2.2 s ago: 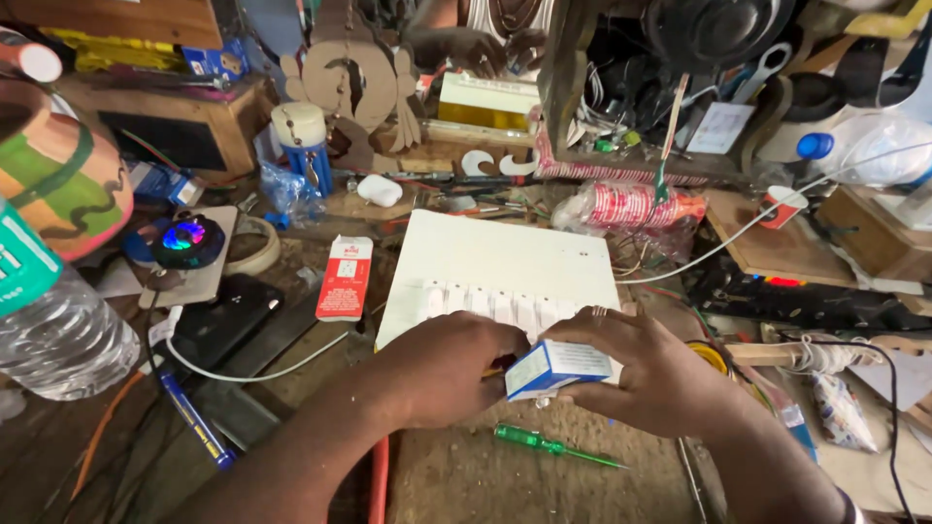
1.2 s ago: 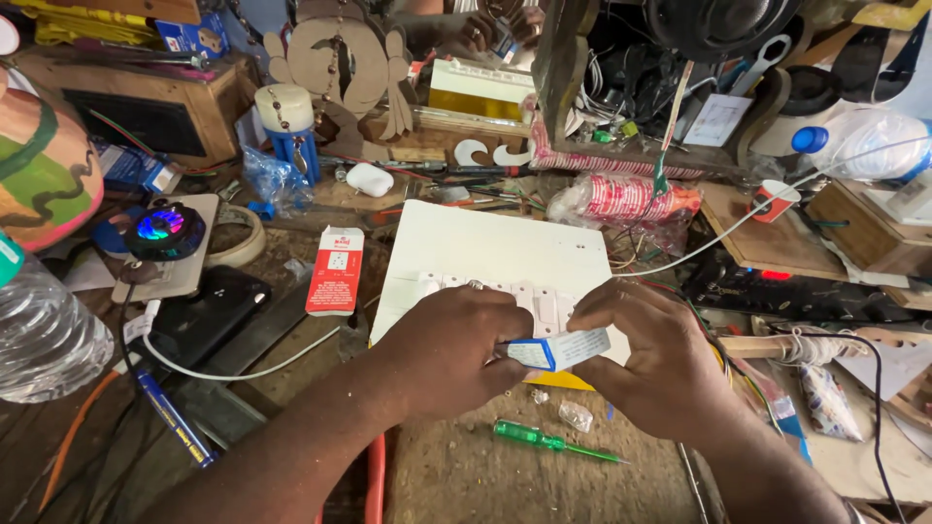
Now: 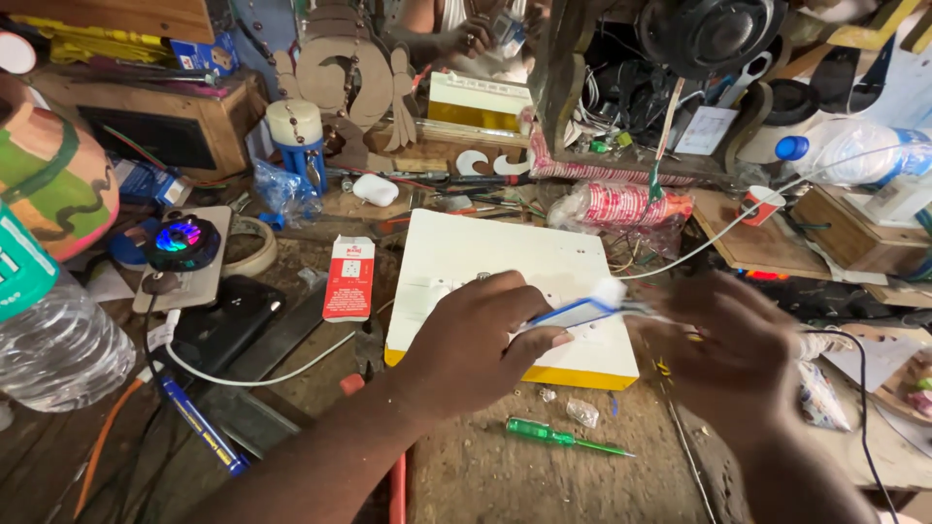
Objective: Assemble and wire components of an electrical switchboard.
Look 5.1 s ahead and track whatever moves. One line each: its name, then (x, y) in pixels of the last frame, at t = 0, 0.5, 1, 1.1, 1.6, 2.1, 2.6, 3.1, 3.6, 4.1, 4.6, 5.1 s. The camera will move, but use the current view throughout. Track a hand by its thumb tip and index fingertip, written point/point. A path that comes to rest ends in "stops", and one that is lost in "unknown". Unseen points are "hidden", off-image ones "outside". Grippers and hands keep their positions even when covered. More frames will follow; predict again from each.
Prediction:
green tester screwdriver: (568, 440) (568, 440) (568, 440) (568, 440) (568, 440) (568, 440) (568, 440) (583, 396) (665, 351) (649, 361) (611, 365) (582, 341)
small clear plastic screw packet: (582, 412) (582, 412) (582, 412) (582, 412) (573, 398) (563, 385) (553, 370) (542, 335) (542, 334) (545, 336) (536, 315) (518, 316)
left hand: (564, 338)/(538, 322) (556, 410)/(563, 399) (542, 393)/(554, 387) (542, 385)/(553, 378) (552, 361)/(559, 347) (570, 365)/(556, 354) (551, 375)/(527, 364) (551, 337)/(531, 327) (549, 312)/(545, 327) (553, 319)/(552, 330) (547, 329)/(529, 316) (525, 294)/(519, 298)

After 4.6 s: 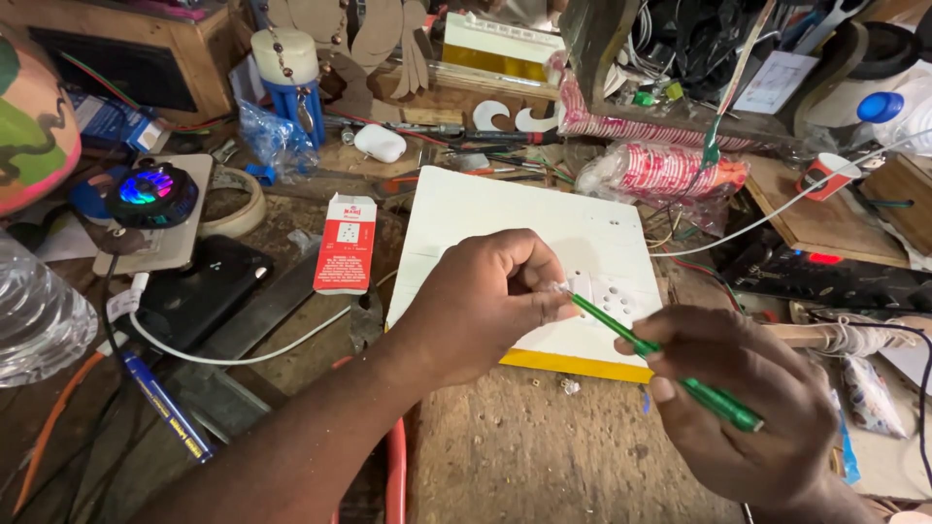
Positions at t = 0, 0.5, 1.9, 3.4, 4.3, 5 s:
green tester screwdriver: (658, 360) (617, 326) (643, 289) (640, 295) (661, 286) (629, 325)
small clear plastic screw packet: (561, 291) (540, 292) hidden (616, 317) (630, 317) (589, 326)
left hand: (574, 309)/(552, 292) (549, 266)/(542, 271) (599, 334)/(609, 306) (605, 324)/(595, 335) (587, 316)/(563, 322) (589, 355)/(573, 336)
right hand: (655, 367)/(663, 351) (624, 354)/(615, 312) (641, 341)/(648, 274) (607, 339)/(616, 329) (630, 331)/(623, 321) (609, 334)/(586, 323)

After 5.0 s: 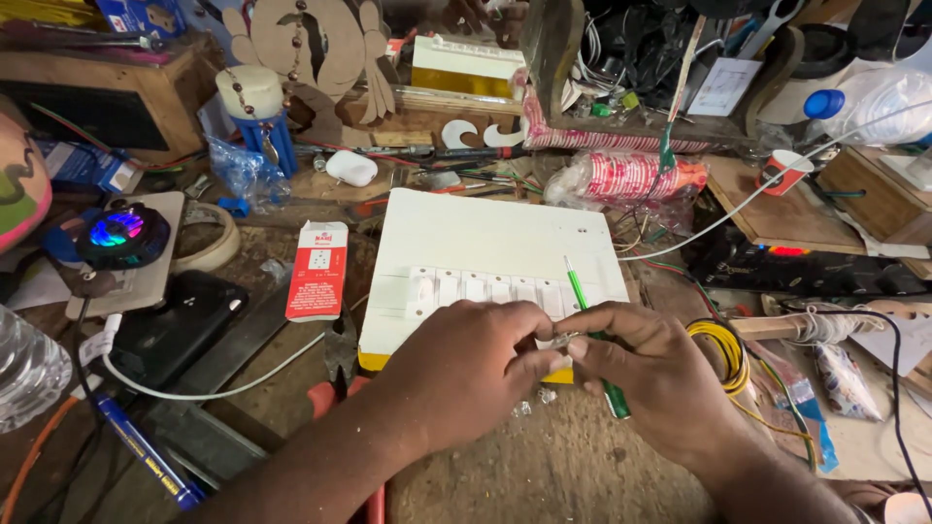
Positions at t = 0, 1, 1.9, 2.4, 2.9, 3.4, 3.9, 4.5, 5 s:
green tester screwdriver: (596, 338) (554, 398) (579, 413) (573, 401) (574, 401) (556, 391) (560, 451) stops
small clear plastic screw packet: (555, 342) (532, 425) (544, 420) (548, 409) (538, 411) (498, 429) hidden hidden hidden
small metal screw: hidden hidden hidden hidden hidden hidden (557, 409) (567, 378) (572, 372)
left hand: (553, 372)/(538, 354) (512, 415)/(516, 406) (531, 425)/(531, 418) (530, 409)/(534, 398) (534, 419)/(532, 401) (481, 413)/(496, 411) (540, 410)/(528, 403) (555, 391)/(539, 385) (565, 386)/(544, 381)
right hand: (577, 347)/(555, 339) (548, 446)/(535, 418) (564, 438)/(549, 415) (550, 426)/(537, 409) (553, 425)/(539, 407) (559, 436)/(547, 418) (575, 418)/(563, 401) (578, 394)/(581, 382) (583, 390)/(590, 380)

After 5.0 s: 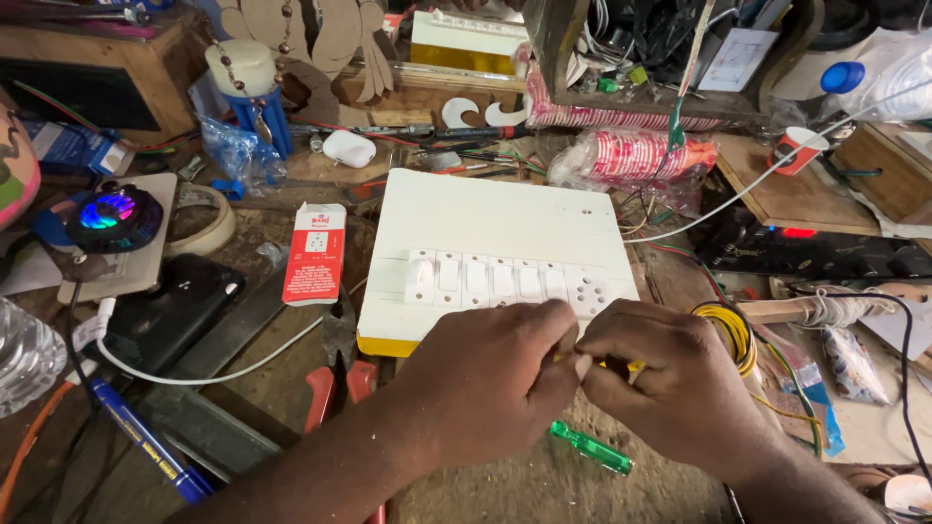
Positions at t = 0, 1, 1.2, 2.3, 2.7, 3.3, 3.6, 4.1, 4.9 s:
small metal screw: (577, 354) hidden hidden hidden hidden hidden hidden (582, 347) (594, 338)
left hand: (570, 368)/(548, 364) (576, 368)/(554, 358) (574, 367)/(551, 364) (582, 358)/(552, 361) (577, 360)/(551, 360) (581, 354)/(550, 363) (587, 367)/(557, 355) (581, 353)/(551, 368) (593, 351)/(556, 380)

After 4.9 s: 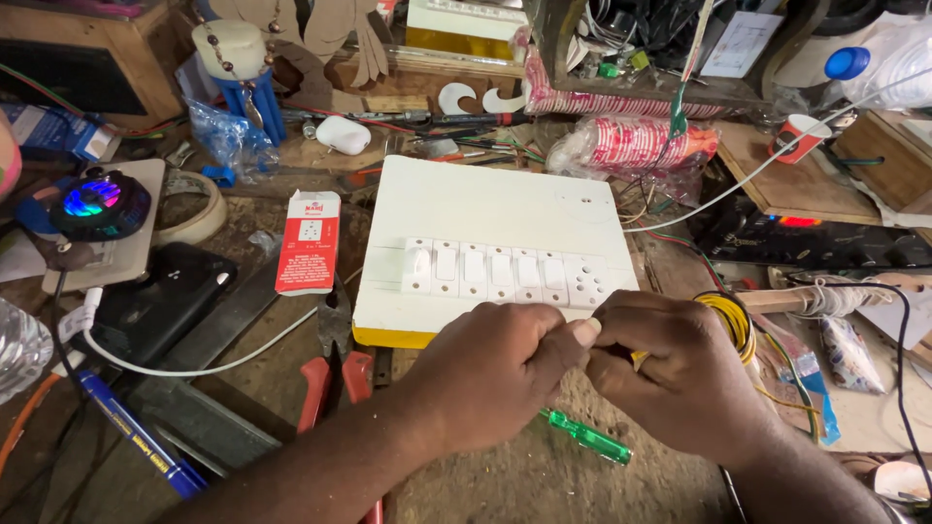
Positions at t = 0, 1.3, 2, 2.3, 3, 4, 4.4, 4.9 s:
small metal screw: (594, 326) hidden (584, 293) (582, 293) hidden hidden hidden hidden
left hand: (594, 339)/(555, 369) (596, 351)/(571, 357) (555, 381)/(580, 295) (557, 379)/(581, 291) (556, 370)/(568, 292) (542, 318)/(543, 276) (545, 322)/(544, 278) (545, 323)/(560, 285)
right hand: (592, 361)/(604, 356) (595, 346)/(597, 322) (602, 299)/(598, 290) (601, 303)/(596, 294) (615, 321)/(593, 308) (563, 401)/(551, 388) (552, 412)/(543, 403) (576, 354)/(567, 342)

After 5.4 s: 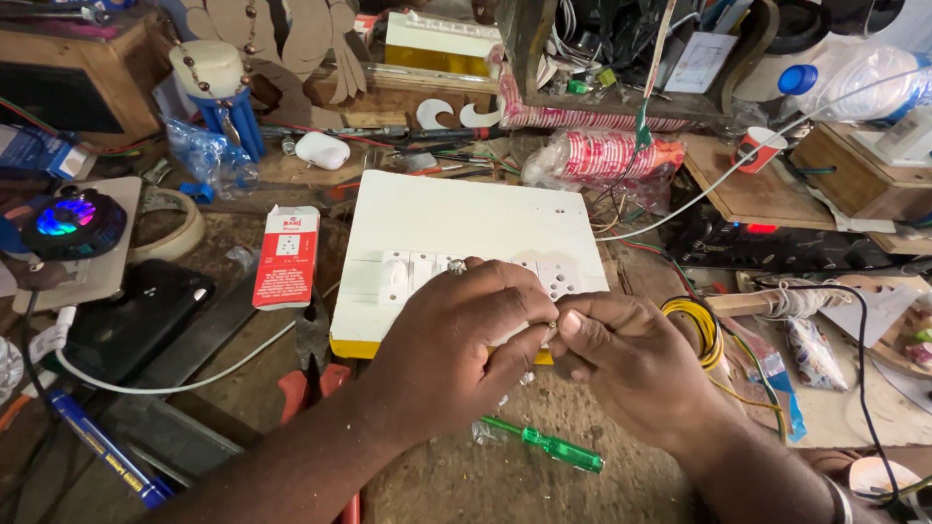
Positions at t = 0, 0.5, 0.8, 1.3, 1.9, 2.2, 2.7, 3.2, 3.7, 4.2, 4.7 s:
small metal screw: (552, 329) (548, 309) (552, 323) (546, 312) (544, 324) (543, 321) (546, 326) (546, 330) hidden hidden hidden
right hand: (571, 319)/(553, 342) (568, 321)/(551, 325) (562, 327)/(551, 336) (556, 331)/(550, 330) (551, 338)/(553, 334) (552, 339)/(554, 334) stops

